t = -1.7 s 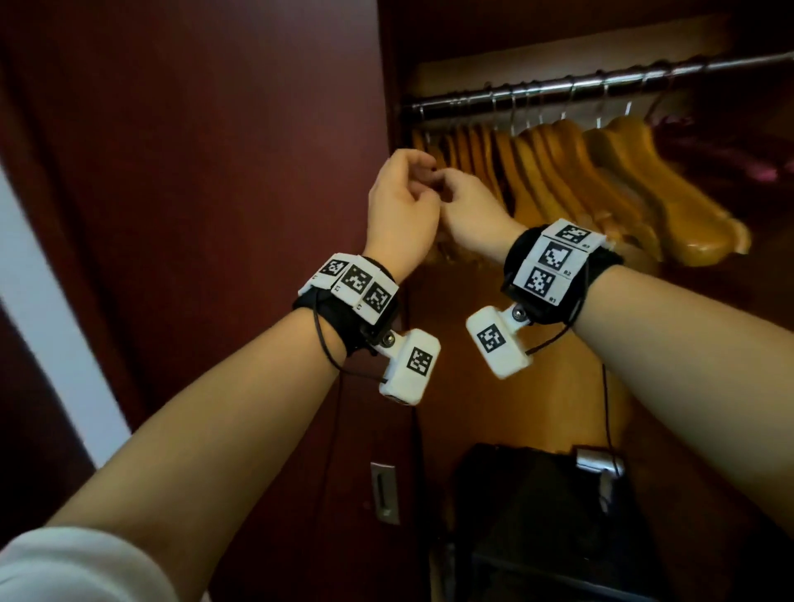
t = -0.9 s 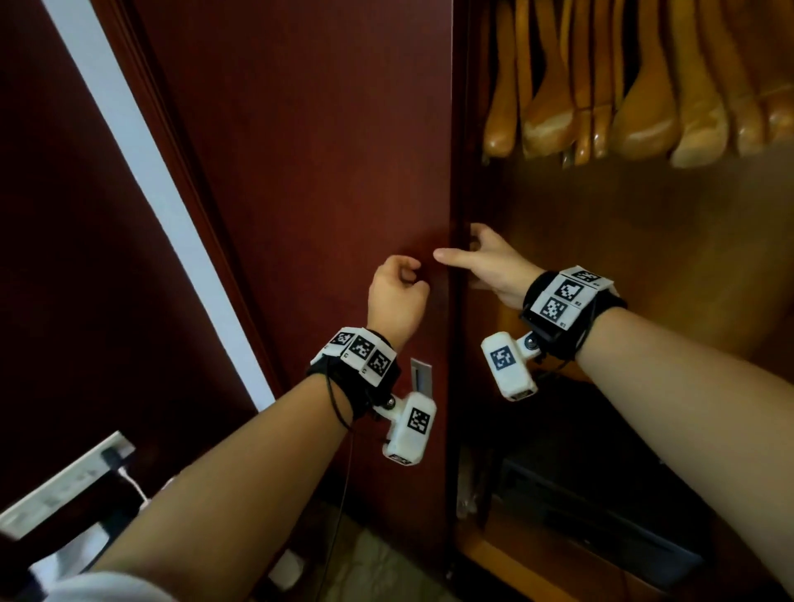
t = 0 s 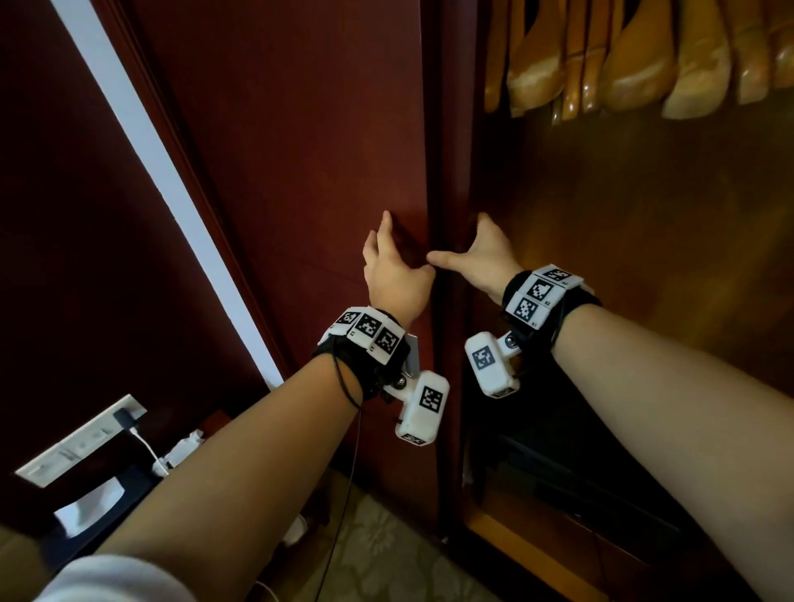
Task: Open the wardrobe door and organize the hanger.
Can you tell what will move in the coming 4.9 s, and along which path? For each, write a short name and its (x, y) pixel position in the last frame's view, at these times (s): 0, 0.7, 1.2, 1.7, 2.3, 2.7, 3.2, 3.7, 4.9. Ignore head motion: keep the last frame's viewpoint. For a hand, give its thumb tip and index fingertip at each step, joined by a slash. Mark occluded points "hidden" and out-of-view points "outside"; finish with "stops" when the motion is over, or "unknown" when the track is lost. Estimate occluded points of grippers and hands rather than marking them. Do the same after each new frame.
dark red sliding door with metal handle: (316, 174) (316, 174) (316, 174) (316, 174) (316, 174) (316, 174) (272, 240) (305, 247) (449, 251)
dark red sliding door: (458, 199) (481, 199) (519, 211) (584, 223) (619, 246) (555, 301) stops
left hand: (429, 265)/(384, 214) (475, 266)/(454, 224) (557, 291)/(544, 244) (663, 319)/(661, 266) (703, 352)/(715, 313) (504, 369)/(515, 362) (402, 375)/(412, 368) (412, 371)/(421, 357) (551, 449)/(561, 436)
right hand: (428, 253)/(453, 223) (488, 259)/(498, 234) (558, 276)/(572, 247) (678, 310)/(691, 274) (761, 350)/outside (649, 412)/(678, 406) (434, 358)/(459, 320) (428, 349)/(442, 312) (567, 387)/(562, 370)

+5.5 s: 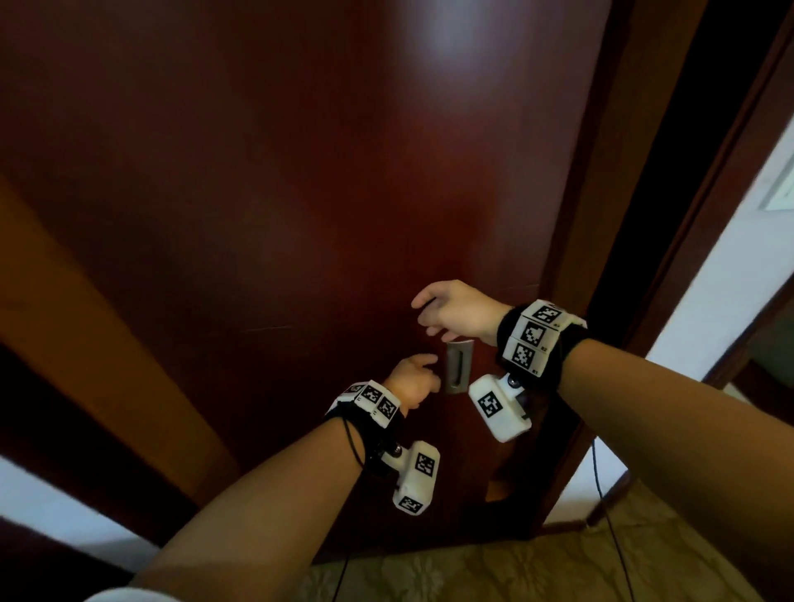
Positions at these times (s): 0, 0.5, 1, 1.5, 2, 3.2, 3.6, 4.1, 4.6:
dark red sliding door with metal handle: (316, 236) (316, 236) (281, 220) (272, 224) (275, 229) (245, 235) (215, 216) outside outside
left hand: (435, 383)/(436, 355) (174, 369)/(182, 347) (146, 319)/(132, 292) (162, 310)/(156, 291) (196, 306)/(195, 297) (254, 300)/(259, 291) (230, 292)/(232, 308) (132, 220)/(137, 214) (4, 142)/(8, 123)
right hand: (420, 316)/(411, 308) (89, 289)/(60, 271) (70, 296)/(93, 283) (109, 296)/(121, 282) (145, 296)/(153, 280) (213, 273)/(221, 269) (193, 268)/(214, 266) (75, 188)/(73, 166) outside

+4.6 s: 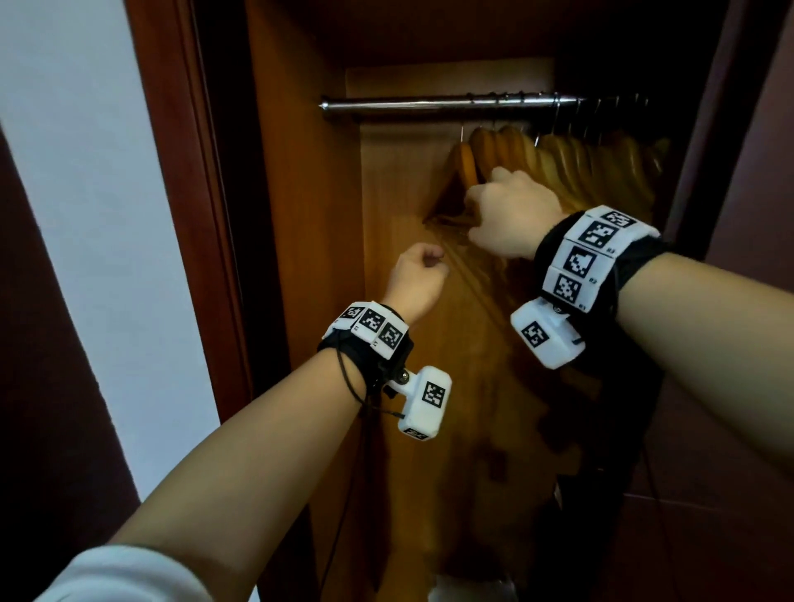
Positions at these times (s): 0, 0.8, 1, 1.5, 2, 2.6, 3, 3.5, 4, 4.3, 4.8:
wooden hanger: (465, 180) (454, 185) (456, 184) (428, 179) (406, 235) (428, 302) (420, 370) (365, 383) (372, 332) (399, 308) (389, 266)
left hand: (443, 266)/(445, 252) (407, 256)/(415, 240) (408, 255)/(416, 239) (394, 259)/(401, 244) (374, 289)/(380, 274) (403, 323)/(373, 300) (385, 366)/(373, 367) (328, 394)/(311, 396) (346, 364)/(345, 363) (393, 340)/(386, 326) (398, 248)/(396, 236)
right hand: (471, 225)/(471, 202) (477, 236)/(487, 198) (489, 217)/(494, 193) (466, 204)/(464, 192) (449, 245)/(444, 248) (518, 297)/(482, 281) (553, 359)/(506, 313) (515, 316)/(477, 287) (416, 388)/(401, 346) (407, 411)/(402, 369) (392, 335)/(404, 323)

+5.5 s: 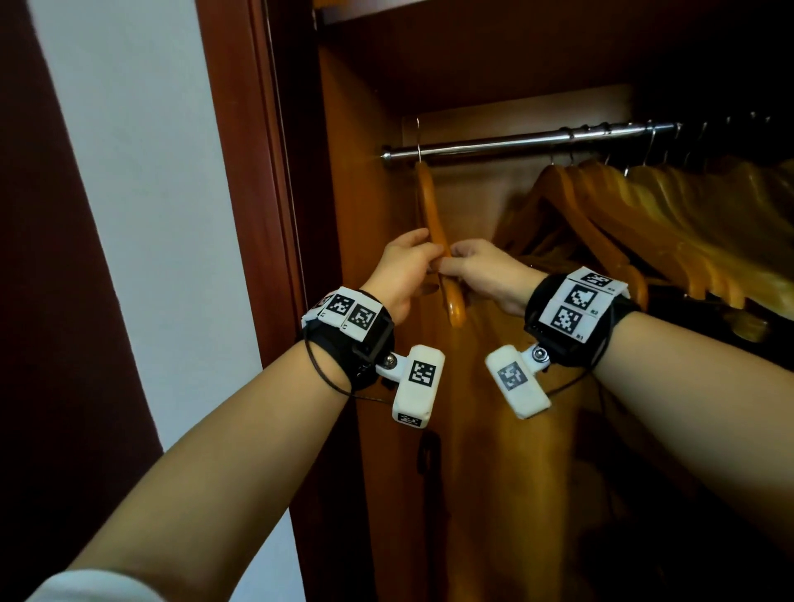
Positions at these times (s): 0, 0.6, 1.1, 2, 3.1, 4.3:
wooden hanger: (435, 230) (422, 225) (407, 235) (395, 254) stops
wooden hanger: (571, 217) (571, 217) (571, 217) (571, 217) (565, 213) (502, 260)
left hand: (438, 247)/(427, 229) (418, 244)/(409, 232) (401, 255)/(389, 243) (445, 273)/(443, 248) (538, 281)/(541, 264) (461, 283)/(466, 268)
right hand: (429, 261)/(436, 270) (413, 253)/(408, 264) (406, 269)/(399, 272) (436, 292)/(427, 276) (616, 269)/(612, 238) (541, 262)/(515, 248)

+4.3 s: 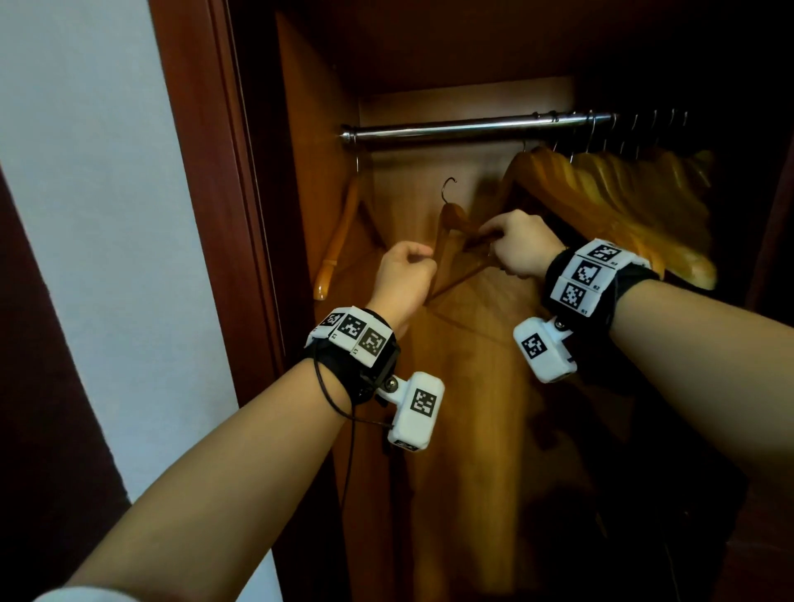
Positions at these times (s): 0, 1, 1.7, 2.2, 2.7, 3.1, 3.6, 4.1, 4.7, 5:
wooden hanger: (462, 242) (468, 313) (468, 283) (417, 245) (400, 272) (415, 284) (409, 229) (388, 204) (376, 207) (377, 205)
left hand: (427, 263)/(432, 248) (439, 325)/(411, 301) (436, 302)/(421, 296) (403, 262)/(398, 250) (399, 272)/(397, 251) (421, 255)/(424, 236) (406, 235)/(404, 218) (397, 237)/(398, 215) (381, 251)/(359, 219) (386, 240)/(368, 209)
right hand: (500, 242)/(476, 229) (573, 309)/(547, 284) (593, 203)/(598, 196) (477, 224)/(495, 198) (402, 371)/(424, 369) (417, 344)/(417, 321) (402, 247)/(397, 250) (381, 209)/(376, 217) (365, 215)/(361, 226) (375, 239)/(369, 236)

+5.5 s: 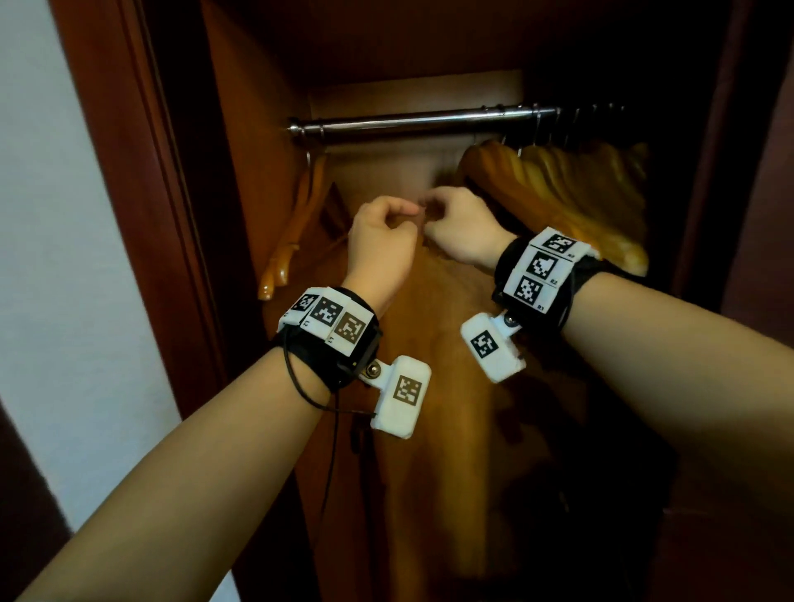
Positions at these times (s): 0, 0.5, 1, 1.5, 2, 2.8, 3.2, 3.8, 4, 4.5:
wooden hanger: (499, 189) (484, 189) (475, 190) (458, 187) (434, 226) (442, 271) (448, 278) (400, 266) (381, 255) (351, 258)
left hand: (405, 228)/(422, 207) (464, 248)/(477, 231) (440, 247)/(452, 234) (420, 240)/(431, 228) (393, 253)/(402, 242) (416, 297)/(393, 272) (412, 290)/(380, 270) (376, 279)/(369, 282) (363, 271)/(355, 271) (348, 272)/(340, 258)
right hand: (424, 228)/(417, 205) (514, 227)/(502, 204) (506, 223)/(499, 190) (496, 214)/(487, 191) (467, 237)/(456, 222) (504, 276)/(480, 256) (527, 282)/(497, 251) (512, 213)/(477, 199) (496, 202)/(467, 186) (368, 279)/(365, 269)

